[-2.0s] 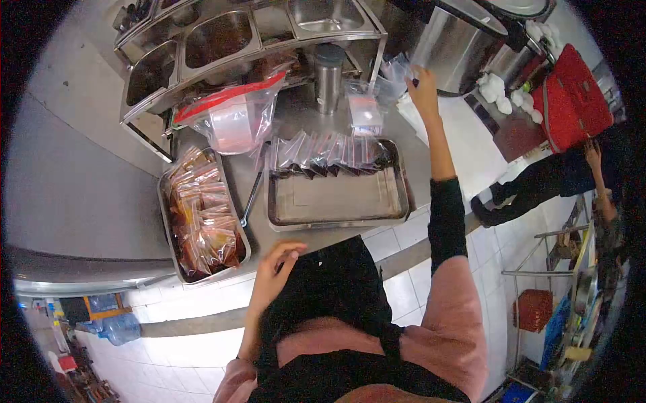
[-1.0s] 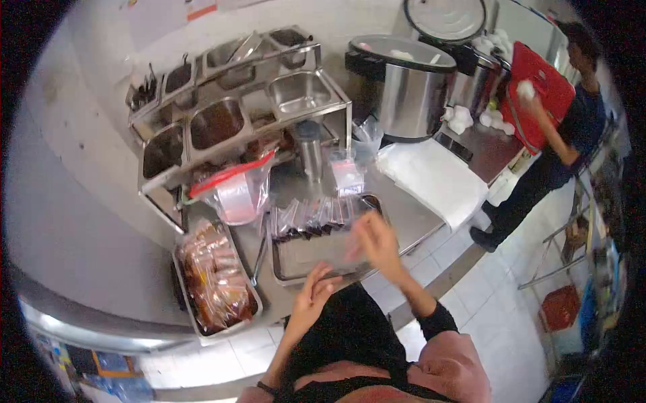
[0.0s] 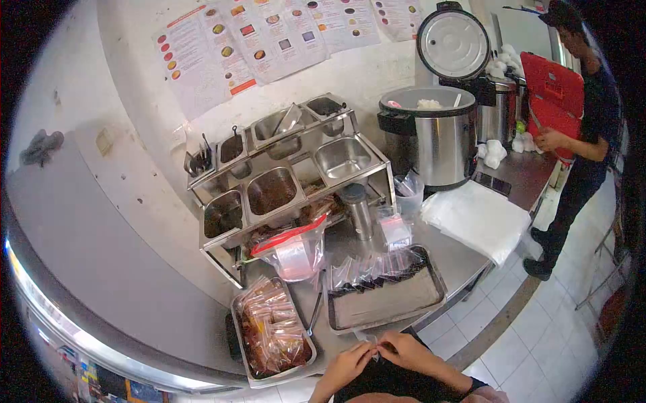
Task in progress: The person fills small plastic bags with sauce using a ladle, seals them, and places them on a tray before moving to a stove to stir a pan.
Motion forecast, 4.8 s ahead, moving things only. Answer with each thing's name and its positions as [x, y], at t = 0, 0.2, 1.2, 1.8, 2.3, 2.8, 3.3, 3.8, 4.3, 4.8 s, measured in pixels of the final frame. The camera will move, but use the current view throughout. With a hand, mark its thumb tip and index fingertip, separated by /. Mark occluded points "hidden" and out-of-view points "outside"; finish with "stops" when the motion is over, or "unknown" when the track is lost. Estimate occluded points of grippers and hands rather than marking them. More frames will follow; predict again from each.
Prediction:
small clear zip bag: [367, 343] [364, 342] [361, 339] [372, 348] [365, 347] [261, 339] [241, 343] [235, 341] [229, 336] [182, 250]
black long-handled ladle: hidden hidden hidden hidden hidden [211, 234] [217, 208] [228, 205] [233, 211] [242, 189]
left hand: [374, 354]/[372, 347] [377, 354]/[374, 349] [368, 354]/[366, 348] [371, 353]/[364, 351] [372, 355]/[364, 328] [279, 342]/[249, 323] [257, 347]/[229, 332] [250, 345]/[226, 334] [242, 340]/[219, 328] [187, 252]/[184, 243]
right hand: [379, 351]/[382, 344] [378, 354]/[380, 348] [374, 355]/[373, 351] [381, 350]/[384, 348] [373, 353]/[370, 334] [241, 265]/[241, 246] [218, 201]/[224, 196] [234, 183]/[235, 185] [250, 186]/[249, 187] [264, 168]/[263, 169]

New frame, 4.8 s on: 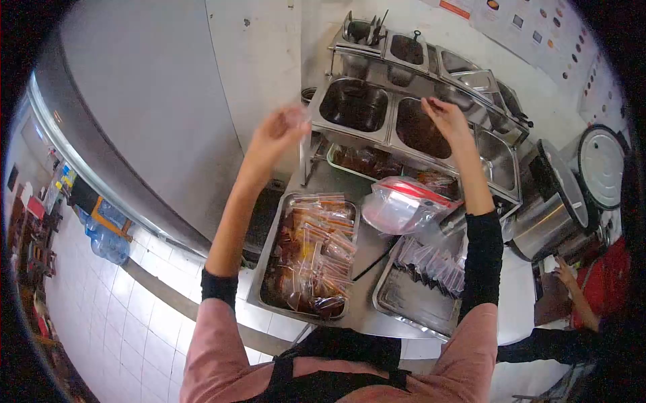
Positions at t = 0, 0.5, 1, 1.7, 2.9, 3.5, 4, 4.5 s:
small clear zip bag: [297, 118] [351, 93] [354, 91] [356, 85] [357, 79] [355, 79] [356, 79] [335, 104]
black long-handled ladle: [398, 99] [412, 55] [408, 57] [411, 49] [411, 47] [412, 51] [414, 50] [377, 121]
left hand: [309, 128]/[302, 109] [359, 91]/[352, 80] [366, 88]/[358, 75] [371, 85]/[356, 70] [371, 78]/[344, 56] [370, 76]/[341, 56] [373, 78]/[343, 56] [330, 86]/[336, 77]
right hand: [435, 101]/[431, 99] [459, 68]/[451, 65] [460, 65]/[454, 64] [468, 51]/[457, 51] [467, 46]/[457, 43] [467, 51]/[456, 47] [471, 53]/[460, 49] [385, 121]/[391, 107]

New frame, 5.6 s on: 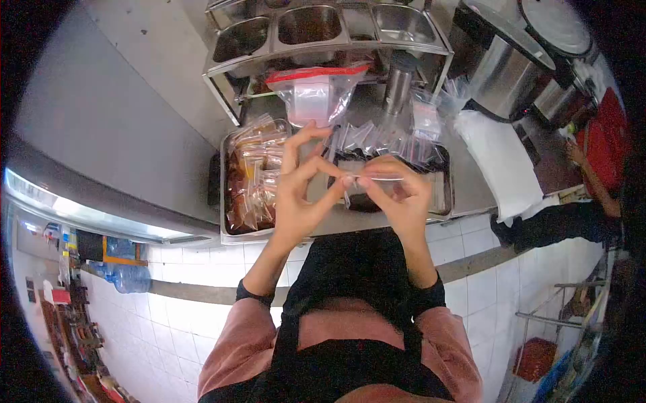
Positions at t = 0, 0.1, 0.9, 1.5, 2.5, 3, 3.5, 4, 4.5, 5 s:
small clear zip bag: [365, 189] [373, 197] [455, 220] [465, 180] [430, 154] stops
small clear zip bag: hidden hidden hidden hidden [456, 115] [426, 170] [405, 193] [391, 191] [379, 192] [385, 188]
left hand: [349, 179]/[345, 176] [356, 186]/[352, 183] [423, 146]/[413, 140] [418, 141]/[415, 128] [404, 178]/[408, 173] [415, 181]/[414, 176] [399, 203]/[396, 195] [381, 207]/[383, 194] [373, 207]/[373, 203] [377, 195]/[377, 189]
right hand: [363, 183]/[365, 172] [367, 188]/[370, 178] [465, 229]/[473, 227] [475, 172]/[479, 170] [463, 129]/[463, 127] [442, 183]/[445, 172] [411, 194]/[413, 190] [390, 204]/[391, 201] [383, 207]/[382, 203] [388, 192]/[390, 186]

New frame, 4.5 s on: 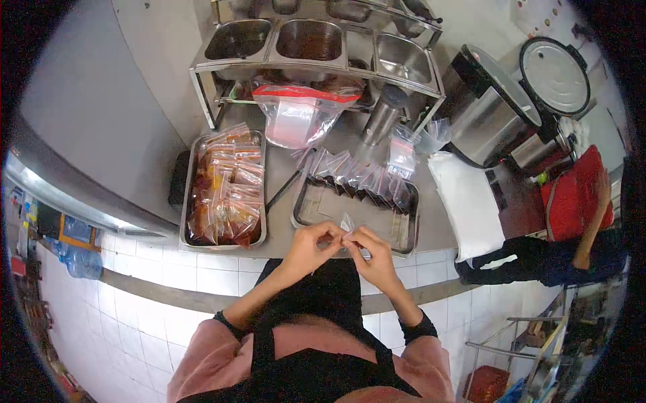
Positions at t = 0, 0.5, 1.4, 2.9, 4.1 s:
small clear zip bag: [347, 228] [354, 225] [305, 219] [324, 237] [198, 194]
left hand: [338, 241]/[340, 236] [345, 231]/[345, 225] [303, 234]/[299, 228] [316, 235]/[315, 223] [218, 205]/[192, 167]
right hand: [349, 243]/[349, 239] [357, 230]/[360, 224] [307, 229]/[312, 228] [332, 240]/[333, 233] [246, 58]/[247, 45]

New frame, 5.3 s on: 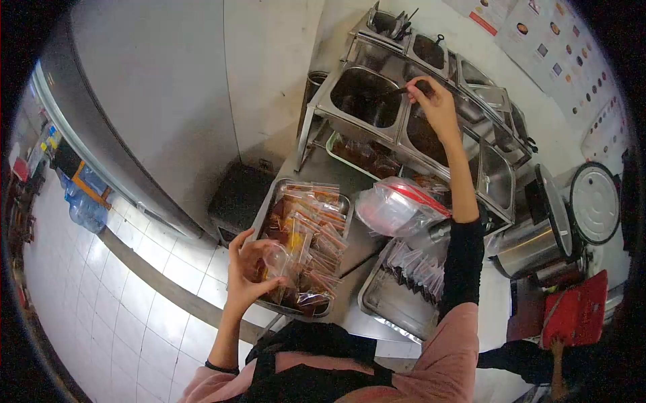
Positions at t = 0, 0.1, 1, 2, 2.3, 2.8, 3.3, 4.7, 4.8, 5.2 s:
small clear zip bag: [277, 262] [275, 261] [276, 230] [378, 81] [380, 79] [379, 77] stops
black long-handled ladle: [392, 94] [393, 95] [392, 105] [437, 53] [433, 57] [435, 54] [442, 52] [451, 48] stops
left hand: [289, 282]/[251, 227] [287, 281]/[250, 228] [290, 252]/[255, 200] [389, 87]/[361, 49] [390, 82]/[360, 46] [391, 81]/[360, 45] [395, 79]/[364, 43] [397, 77]/[366, 42] stops
right hand: [412, 86]/[409, 85] [418, 84]/[414, 84] [429, 102]/[425, 105] [481, 75]/[476, 74] [480, 75]/[473, 74] [487, 71]/[478, 70] [498, 65]/[489, 64] [505, 50]/[493, 45] stops

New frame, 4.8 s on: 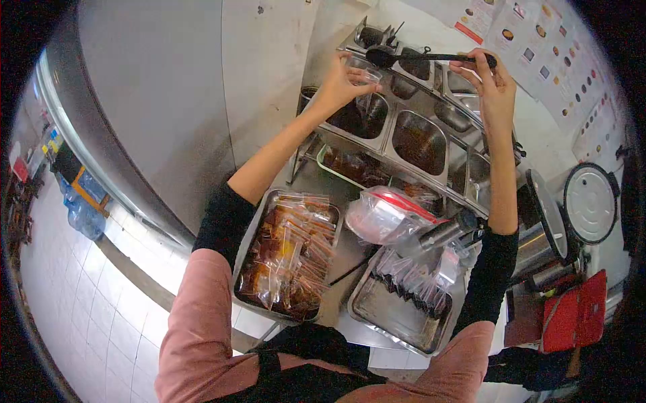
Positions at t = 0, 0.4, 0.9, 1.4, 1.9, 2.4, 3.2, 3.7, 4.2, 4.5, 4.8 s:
small clear zip bag: [367, 89] [366, 87] [364, 84] [368, 88] [366, 85] [368, 90] [434, 249] [430, 340] [416, 363] [409, 365] [403, 345]
left hand: [379, 89]/[350, 57] [380, 86]/[351, 55] [380, 85]/[349, 52] [384, 91]/[353, 56] [381, 91]/[352, 52] [381, 91]/[352, 55] [450, 236]/[462, 183] [425, 334]/[430, 329] [401, 356]/[407, 354] [396, 361]/[400, 359] [390, 343]/[389, 344]
right hand: [481, 56]/[470, 53] [482, 56]/[470, 53] [484, 60]/[471, 57] [490, 63]/[478, 61] [490, 60]/[477, 56] [494, 69]/[481, 68] [410, 274]/[407, 245] [416, 346]/[429, 332] [405, 358]/[411, 355] [399, 364]/[406, 361] [414, 347]/[419, 343]

